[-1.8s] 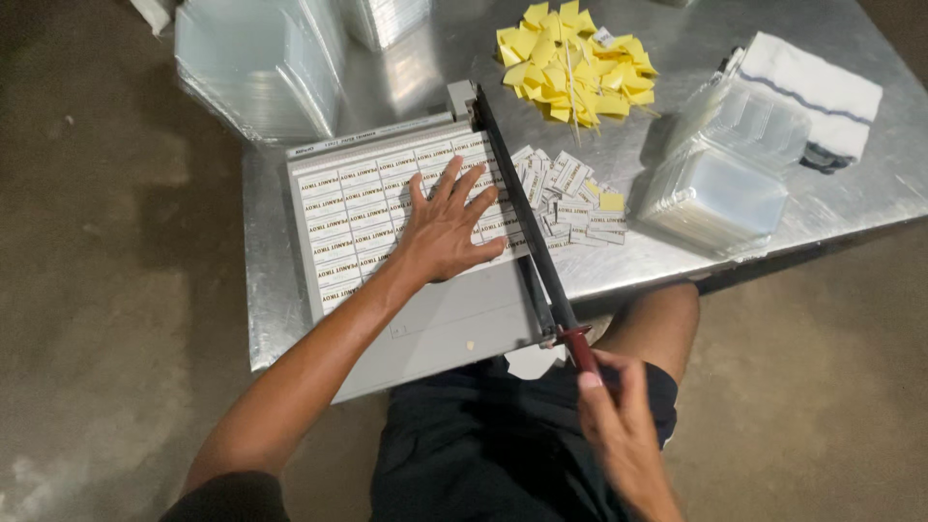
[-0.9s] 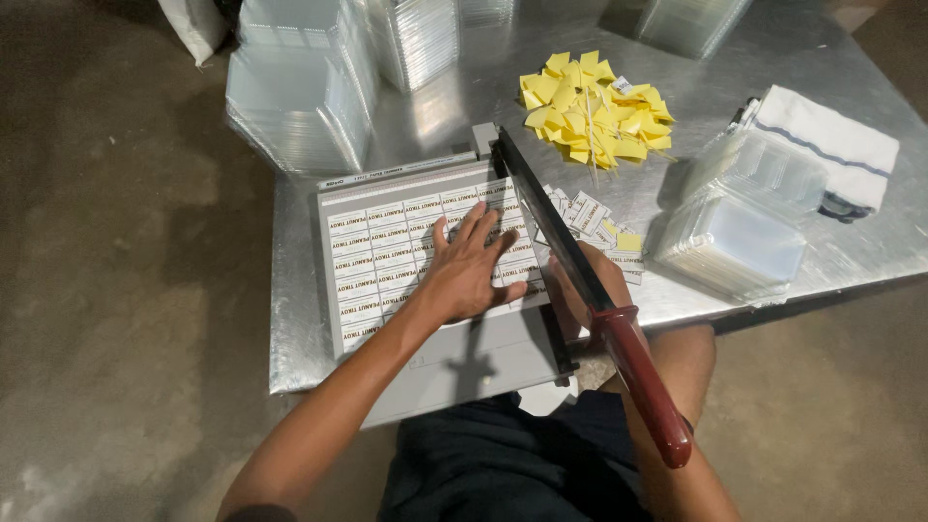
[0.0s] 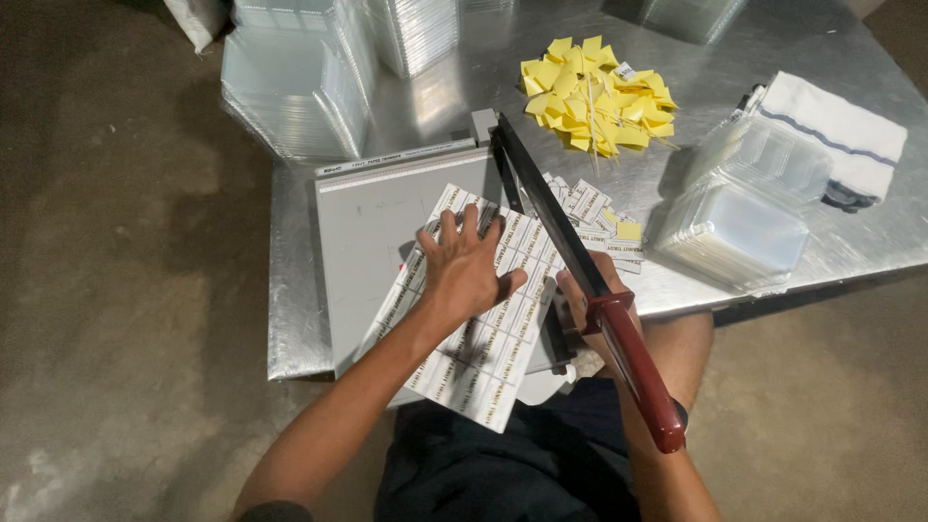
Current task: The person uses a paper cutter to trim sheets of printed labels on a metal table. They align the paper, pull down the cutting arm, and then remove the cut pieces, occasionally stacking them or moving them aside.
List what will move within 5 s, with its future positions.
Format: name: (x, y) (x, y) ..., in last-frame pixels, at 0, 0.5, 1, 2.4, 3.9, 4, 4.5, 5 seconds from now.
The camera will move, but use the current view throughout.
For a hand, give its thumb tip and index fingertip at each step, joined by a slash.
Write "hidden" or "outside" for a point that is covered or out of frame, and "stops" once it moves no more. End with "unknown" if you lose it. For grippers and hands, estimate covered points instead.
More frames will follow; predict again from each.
sheet of printed labels: (464, 304) (481, 289) (484, 266) (490, 257) stops
left hand: (523, 280)/(494, 226) (508, 251)/(472, 204) (498, 230)/(465, 186) (504, 210)/(463, 179) stops
right hand: (566, 276)/(578, 269) (547, 237)/(560, 221) (550, 210)/(555, 198) (547, 223)/(547, 207) stops

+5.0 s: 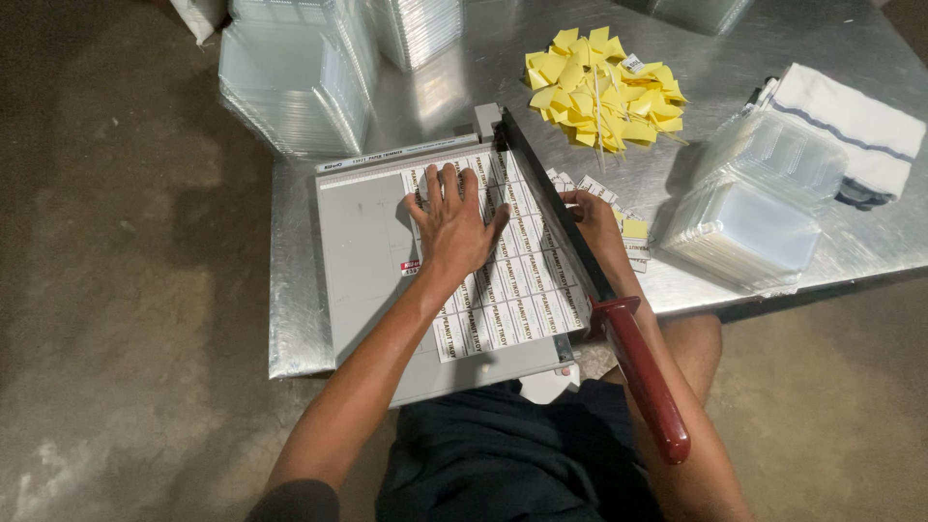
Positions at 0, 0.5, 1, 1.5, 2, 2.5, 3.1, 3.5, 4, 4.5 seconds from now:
paper cutter arm with red handle: (599, 286) (599, 286) (599, 286) (599, 286) (600, 278) (574, 284) (558, 285) (563, 277) (604, 239) (599, 263)
left hand: (508, 208)/(466, 175) (509, 208)/(467, 175) (509, 208)/(467, 174) (513, 208)/(486, 173) (512, 206)/(486, 169) (508, 209)/(485, 172) (508, 210)/(486, 171) (507, 208)/(486, 169) (508, 207)/(485, 169) (498, 214)/(475, 173)
right hand: (558, 217)/(557, 204) (557, 217)/(556, 202) (557, 218)/(556, 202) (557, 219)/(556, 203) (666, 370)/(677, 302) (618, 408)/(637, 391) (603, 406)/(607, 403) (605, 395)/(616, 378) (725, 298)/(686, 275) (550, 251)/(548, 252)

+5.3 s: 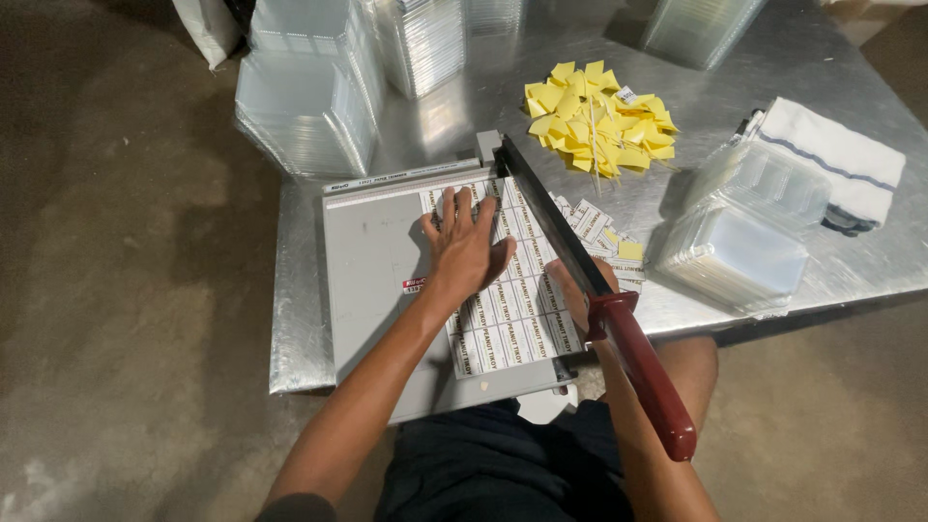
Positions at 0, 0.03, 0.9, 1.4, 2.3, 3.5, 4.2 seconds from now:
paper cutter arm with red handle: (597, 287) (597, 287) (597, 287) (597, 287) (597, 287) (597, 287) (582, 304)
right hand: (554, 266)/(558, 283) (554, 265)/(559, 281) (558, 264)/(563, 274) (558, 263)/(561, 270) (559, 263)/(563, 271) (684, 300)/(639, 290) (623, 406)/(638, 363)

